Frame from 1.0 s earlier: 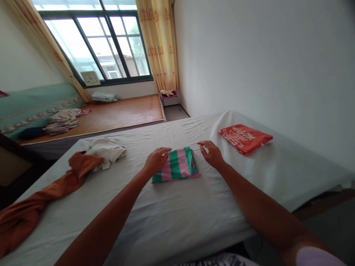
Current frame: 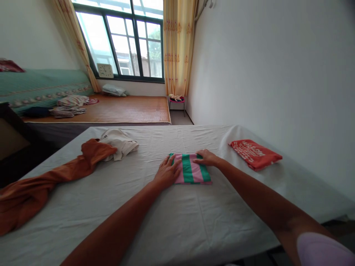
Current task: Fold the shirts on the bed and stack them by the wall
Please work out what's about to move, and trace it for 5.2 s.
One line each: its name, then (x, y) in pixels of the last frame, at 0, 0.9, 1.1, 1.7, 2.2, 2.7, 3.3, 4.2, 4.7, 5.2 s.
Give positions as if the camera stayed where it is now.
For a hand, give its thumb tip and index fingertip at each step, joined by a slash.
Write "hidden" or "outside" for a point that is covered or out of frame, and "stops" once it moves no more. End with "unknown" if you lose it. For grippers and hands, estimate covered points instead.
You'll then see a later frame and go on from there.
green and pink striped shirt: (189, 168) (233, 134) (242, 140) (259, 151) stops
orange T-shirt: (58, 176) (58, 176) (58, 176) (58, 176) (42, 186) (138, 150) (189, 158) (192, 157) (191, 160) (182, 154)
left hand: (179, 169)/(181, 160) (172, 161)/(173, 156) (172, 161)/(173, 156) (174, 168)/(177, 163) (106, 159)/(98, 155) (125, 126)/(124, 129) unknown
right hand: (194, 161)/(195, 154) (251, 128)/(250, 123) unknown

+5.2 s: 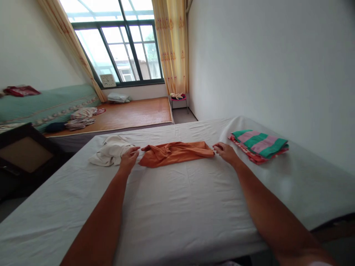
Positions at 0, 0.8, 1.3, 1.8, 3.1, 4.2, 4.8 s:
orange T-shirt: (177, 154) (181, 164) (178, 163) (181, 152) (181, 171) (181, 156) (181, 165)
left hand: (141, 150)/(141, 148) (148, 152)/(150, 151) (136, 141)/(137, 139) unknown
right hand: (214, 148)/(213, 149) (214, 161)/(214, 163) (207, 154)/(207, 153) (206, 127)/(206, 124) (203, 138)/(204, 138) (211, 167)/(207, 163) (227, 178)/(223, 177)

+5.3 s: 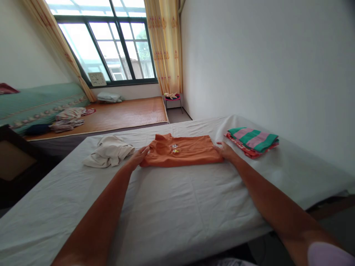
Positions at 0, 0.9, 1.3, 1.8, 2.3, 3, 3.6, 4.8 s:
orange T-shirt: (182, 151) (184, 151) (184, 152) (184, 153) (180, 158) (180, 159) (181, 158) (181, 161)
left hand: (152, 147)/(153, 148) (155, 160)/(157, 156) (175, 171)/(178, 160) (149, 171)/(157, 169) (156, 162)/(159, 161) (148, 152)/(149, 151) (156, 139)/(157, 140) (150, 155)/(152, 154)
right hand: (214, 146)/(216, 143) (214, 150)/(211, 147) (195, 169)/(193, 157) (215, 153)/(213, 146) (208, 151)/(203, 147) (199, 145)/(200, 140) (200, 145)/(199, 140) (208, 143)/(204, 138)

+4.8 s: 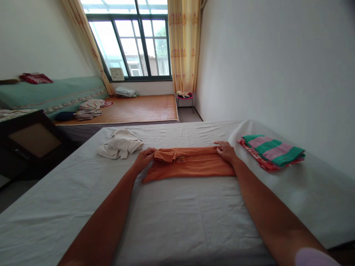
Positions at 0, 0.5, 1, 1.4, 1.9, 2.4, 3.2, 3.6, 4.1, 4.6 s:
left hand: (157, 153)/(159, 152) (160, 160)/(163, 159) (155, 151)/(159, 151) (153, 162)/(154, 167) (157, 158)/(158, 153) (172, 171)/(174, 172) (169, 160)/(165, 153) (173, 162)/(174, 155) (171, 163)/(170, 155) (162, 160)/(162, 153)
right hand: (218, 147)/(215, 142) (219, 146)/(222, 147) (222, 142)/(221, 142) (217, 143)/(218, 147) (188, 163)/(184, 154) (197, 152)/(194, 153) (208, 153)/(209, 146) (197, 157)/(195, 149) (202, 156)/(202, 149) (215, 152)/(212, 147)

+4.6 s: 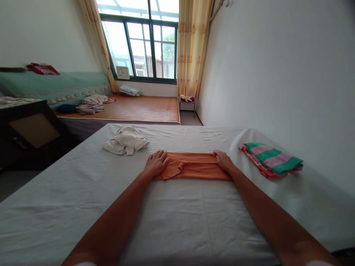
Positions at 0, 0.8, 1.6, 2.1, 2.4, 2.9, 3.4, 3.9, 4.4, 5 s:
orange T-shirt: (191, 166) (191, 166) (171, 167) (174, 164) (176, 165) (176, 165) (177, 160) (223, 135) (249, 146) (273, 155)
left hand: (167, 159)/(167, 152) (180, 171)/(185, 169) (166, 154)/(163, 146) (170, 159)/(174, 154) (167, 160)/(168, 153) (166, 159)/(166, 153) (165, 156)/(165, 151) (166, 159)/(165, 154) (166, 158)/(166, 153) (142, 152)/(139, 143)
right hand: (218, 156)/(215, 151) (219, 159)/(221, 160) (178, 147)/(176, 150) (173, 170)/(171, 161) (185, 162)/(186, 155) (186, 158)/(188, 154) (189, 152)/(187, 151) (231, 130)/(229, 129) unknown

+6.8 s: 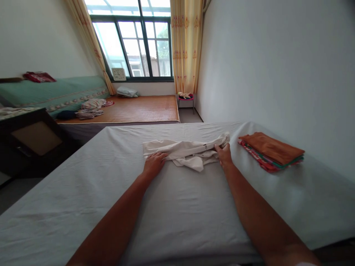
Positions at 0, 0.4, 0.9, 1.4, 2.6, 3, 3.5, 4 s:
cream white shirt: (187, 152) (181, 149) (181, 147) (177, 155) (181, 166) (175, 167) (178, 173) (178, 171)
left hand: (165, 160)/(168, 155) (142, 144)/(143, 143) (142, 140)/(143, 139) (154, 154)/(152, 149) (152, 159)/(154, 152) (140, 149)/(141, 147) (143, 154)/(144, 149) (141, 150)/(142, 146)
right hand: (214, 145)/(220, 142) (213, 141)/(215, 144) (223, 136)/(222, 140) (204, 152)/(206, 151) (206, 159)/(206, 152) (212, 156)/(209, 157) (207, 170)/(201, 164) (214, 167)/(213, 165)

